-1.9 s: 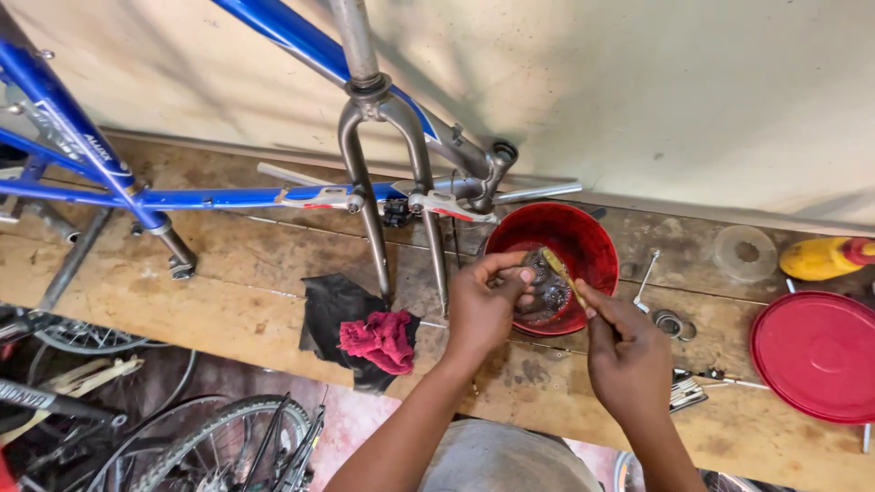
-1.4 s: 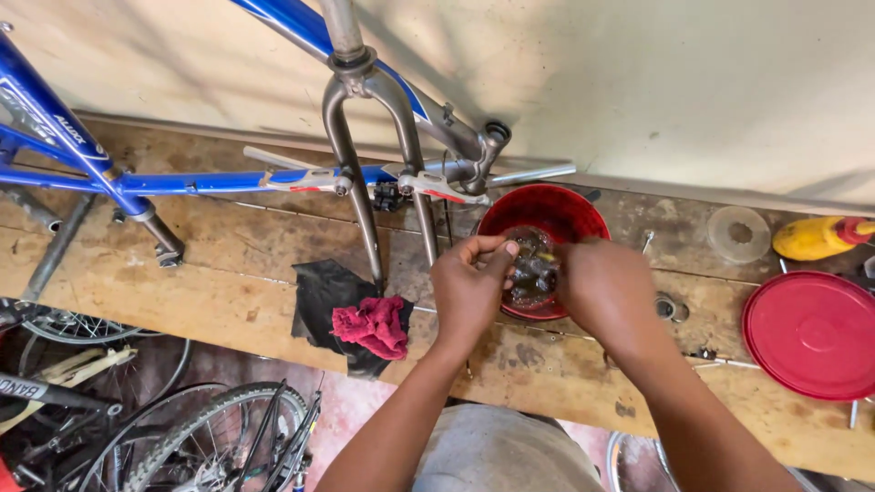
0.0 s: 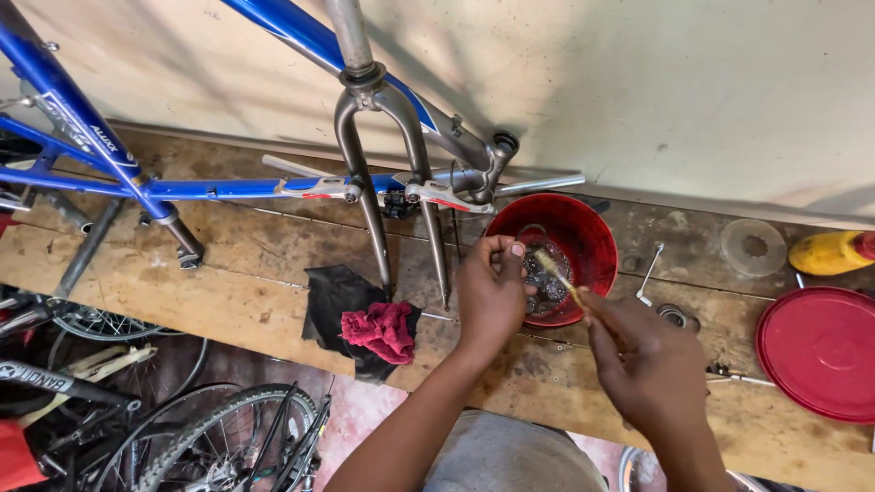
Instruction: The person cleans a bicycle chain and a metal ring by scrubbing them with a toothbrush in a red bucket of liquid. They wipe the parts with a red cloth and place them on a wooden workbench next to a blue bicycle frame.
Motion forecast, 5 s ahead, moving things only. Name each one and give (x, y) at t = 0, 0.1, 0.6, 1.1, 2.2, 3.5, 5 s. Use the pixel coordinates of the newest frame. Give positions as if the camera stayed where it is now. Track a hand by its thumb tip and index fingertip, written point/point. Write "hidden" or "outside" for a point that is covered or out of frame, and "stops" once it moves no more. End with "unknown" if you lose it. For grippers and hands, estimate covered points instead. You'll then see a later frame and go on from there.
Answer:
yellow toothbrush: (565, 282) (558, 286) (565, 277) (554, 276) (555, 272) (577, 257) (565, 275)
metal bearing ring: (532, 241) (532, 242) (527, 240) (534, 248) (535, 256) (554, 281) (539, 266)
left hand: (516, 244)/(521, 250) (516, 246)/(518, 255) (520, 251)/(523, 261) (524, 254)/(531, 268) (527, 262)/(533, 275) (542, 284)/(545, 269) (526, 270)/(527, 266)
right hand: (591, 322)/(580, 295) (585, 325)/(574, 297) (590, 320)/(580, 293) (575, 321)/(567, 297) (571, 307)/(566, 284) (572, 281)/(558, 286) (586, 293)/(574, 276)

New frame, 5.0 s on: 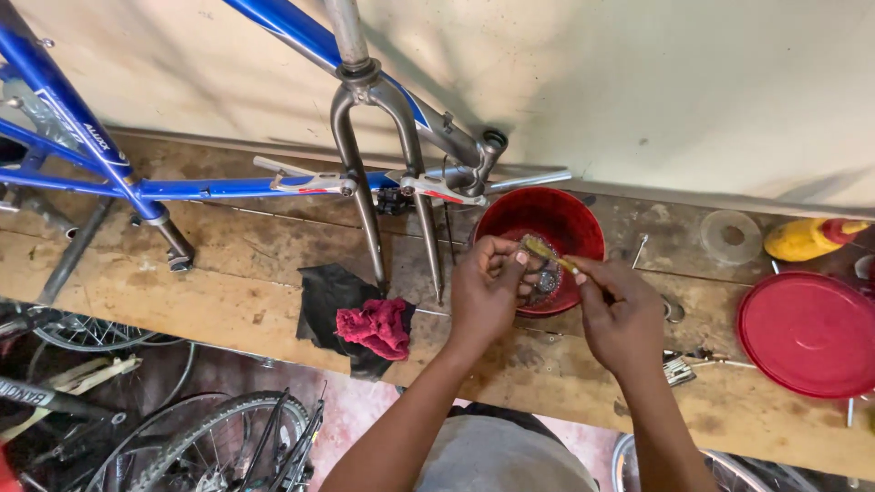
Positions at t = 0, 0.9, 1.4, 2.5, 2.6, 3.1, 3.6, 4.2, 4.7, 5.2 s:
yellow toothbrush: (558, 260) (565, 252) (563, 253) (562, 258) (565, 256) (557, 268) (565, 284) (571, 262) (557, 269) (557, 269)
metal bearing ring: (533, 251) (542, 231) (545, 239) (545, 256) (545, 256) (537, 262) (533, 246) (517, 250) (495, 264) (434, 273)
red cloth: (373, 327) (373, 327) (373, 327) (373, 327) (373, 327) (373, 327) (373, 327) (373, 327) (373, 327) (348, 321)
left hand: (520, 255)/(521, 251) (531, 242)/(536, 226) (539, 243)/(550, 224) (540, 255)/(517, 206) (537, 260)/(520, 210) (530, 260)/(527, 219) (526, 240)/(526, 230) (508, 251)/(510, 232) (485, 264)/(483, 244) (423, 281)/(422, 259)
right hand: (578, 277)/(566, 260) (590, 270)/(580, 252) (593, 276)/(580, 254) (588, 283)/(577, 263) (592, 283)/(583, 261) (585, 292)/(574, 270) (596, 303)/(583, 278) (588, 283)/(579, 264) (522, 299)/(514, 291) (405, 338)/(409, 335)

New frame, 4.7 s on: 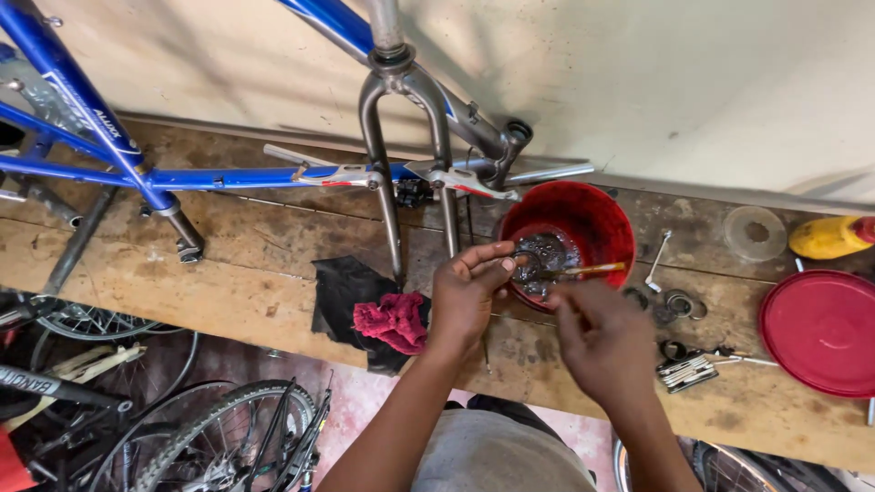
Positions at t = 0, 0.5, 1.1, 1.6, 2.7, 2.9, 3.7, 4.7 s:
metal bearing ring: (524, 265) (459, 274) (384, 283) (384, 275) (365, 296) (387, 280) hidden (417, 257)
red cloth: (392, 320) (364, 320) (413, 320) (386, 322) (369, 331) (373, 332) (360, 287) (429, 329)
left hand: (514, 266)/(510, 244) (448, 282)/(446, 259) (373, 290)/(373, 275) (368, 287)/(370, 273) (339, 283)/(364, 290) (331, 311)/(338, 312) (316, 282)/(369, 288) (366, 298)/(394, 285)
right hand: (555, 303)/(547, 294) (428, 339)/(431, 336) (424, 308)/(425, 317) (392, 294)/(391, 296) (378, 296)/(379, 298) (396, 286)/(395, 287) (331, 285)/(342, 286) (436, 259)/(433, 273)

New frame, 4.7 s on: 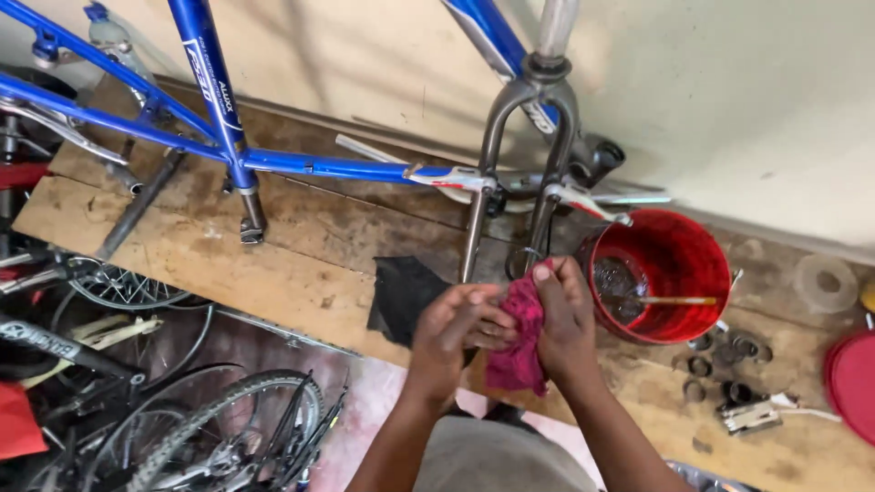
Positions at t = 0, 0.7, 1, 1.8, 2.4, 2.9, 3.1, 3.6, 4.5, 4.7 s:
metal bearing ring: (524, 264) (488, 265) (482, 305) (500, 302) (509, 259) (527, 264) (530, 267) (495, 261) (524, 285) (522, 312)
red cloth: (518, 338) (502, 322) (521, 334) (537, 348) (527, 319) (544, 320) (542, 325) (568, 302) (546, 332) (557, 332)
left hand: (476, 299)/(494, 289) (472, 257)/(484, 283) (477, 281)/(474, 309) (493, 285)/(482, 327) (490, 257)/(506, 284) (512, 253)/(522, 282) (510, 263)/(516, 298) (476, 248)/(492, 278) (507, 271)/(510, 309) (525, 288)/(508, 318)
right hand: (545, 268)/(538, 282) (506, 271)/(501, 273) (492, 295)/(490, 299) (509, 293)/(504, 314) (537, 270)/(526, 274) (549, 265)/(537, 267) (554, 266)/(544, 279) (618, 241)/(583, 230) (542, 287)/(537, 279) (532, 299)/(526, 309)

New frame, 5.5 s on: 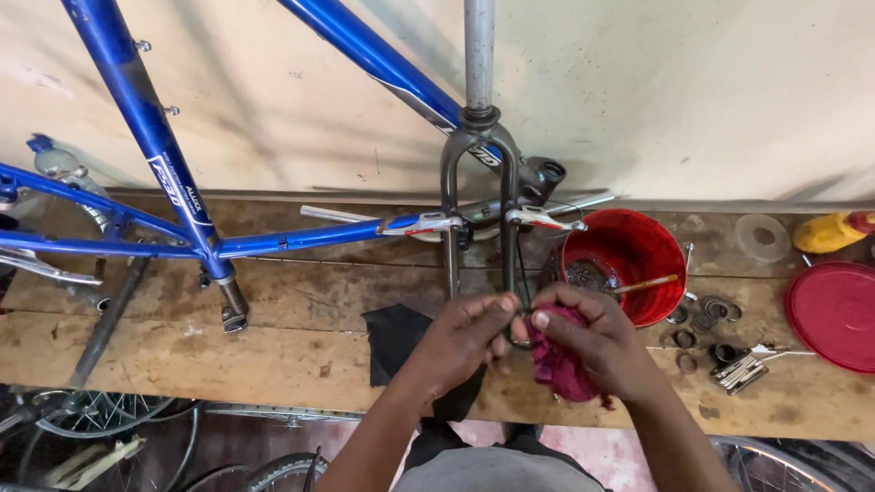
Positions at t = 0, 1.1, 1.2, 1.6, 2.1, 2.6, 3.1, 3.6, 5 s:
metal bearing ring: (521, 331) (587, 225) (553, 243) (518, 273) (488, 295) (478, 325) (426, 353) hidden hidden
red cloth: (561, 355) (600, 302) (578, 298) (541, 328) (520, 330) (510, 319) (482, 363) (501, 358) (501, 358)
grey bicycle fork: (480, 144) (480, 144) (480, 144) (480, 144) (480, 144) (480, 144) (480, 144) (480, 144) (763, 78)
left hand: (512, 302)/(521, 336) (509, 296)/(529, 284) (511, 283)/(529, 260) (493, 262)/(504, 294) (473, 284)/(484, 295) (472, 319)/(471, 337) (436, 351)/(442, 358) (445, 291)/(427, 269) (568, 287)/(580, 239)
right hand: (536, 319)/(531, 323) (614, 226)/(613, 223) (576, 238)/(576, 239) (535, 271)/(531, 274) (498, 281)/(494, 284) (483, 292)/(481, 287) (470, 351)/(465, 331) (509, 269)/(519, 245) (628, 262)/(608, 268)

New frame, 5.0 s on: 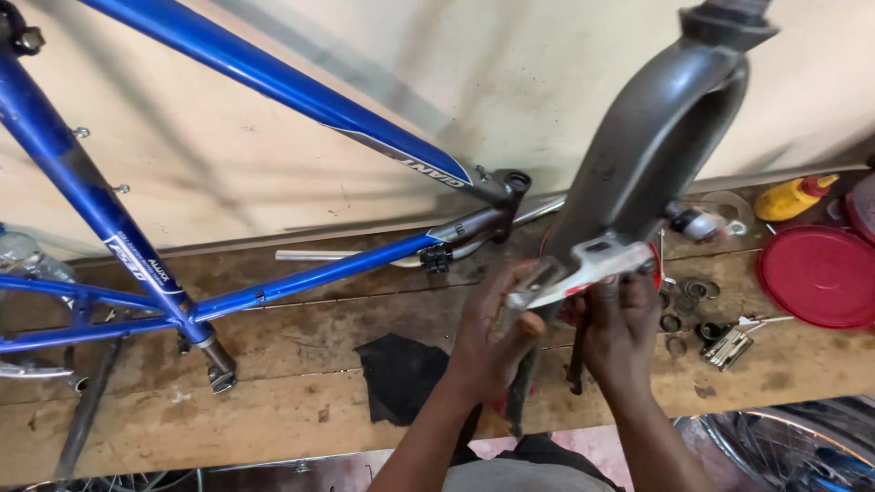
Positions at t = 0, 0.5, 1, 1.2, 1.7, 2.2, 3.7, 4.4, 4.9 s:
grey bicycle fork: (690, 89) outside outside outside outside (874, 79) (819, 105) stops
left hand: (543, 311)/(550, 256) (665, 300)/(634, 245) (770, 322)/(756, 343) (762, 314)/(775, 305) (800, 234)/(741, 181) (789, 187)/(791, 162) (472, 229)/(471, 227) (457, 267)/(418, 263) (448, 260)/(428, 249)
right hand: (600, 269)/(582, 277) (738, 286)/(734, 253) outside outside (828, 165)/(836, 151) (802, 171)/(804, 161) (656, 297)/(677, 295) (504, 288)/(500, 277) (438, 227)/(471, 193)

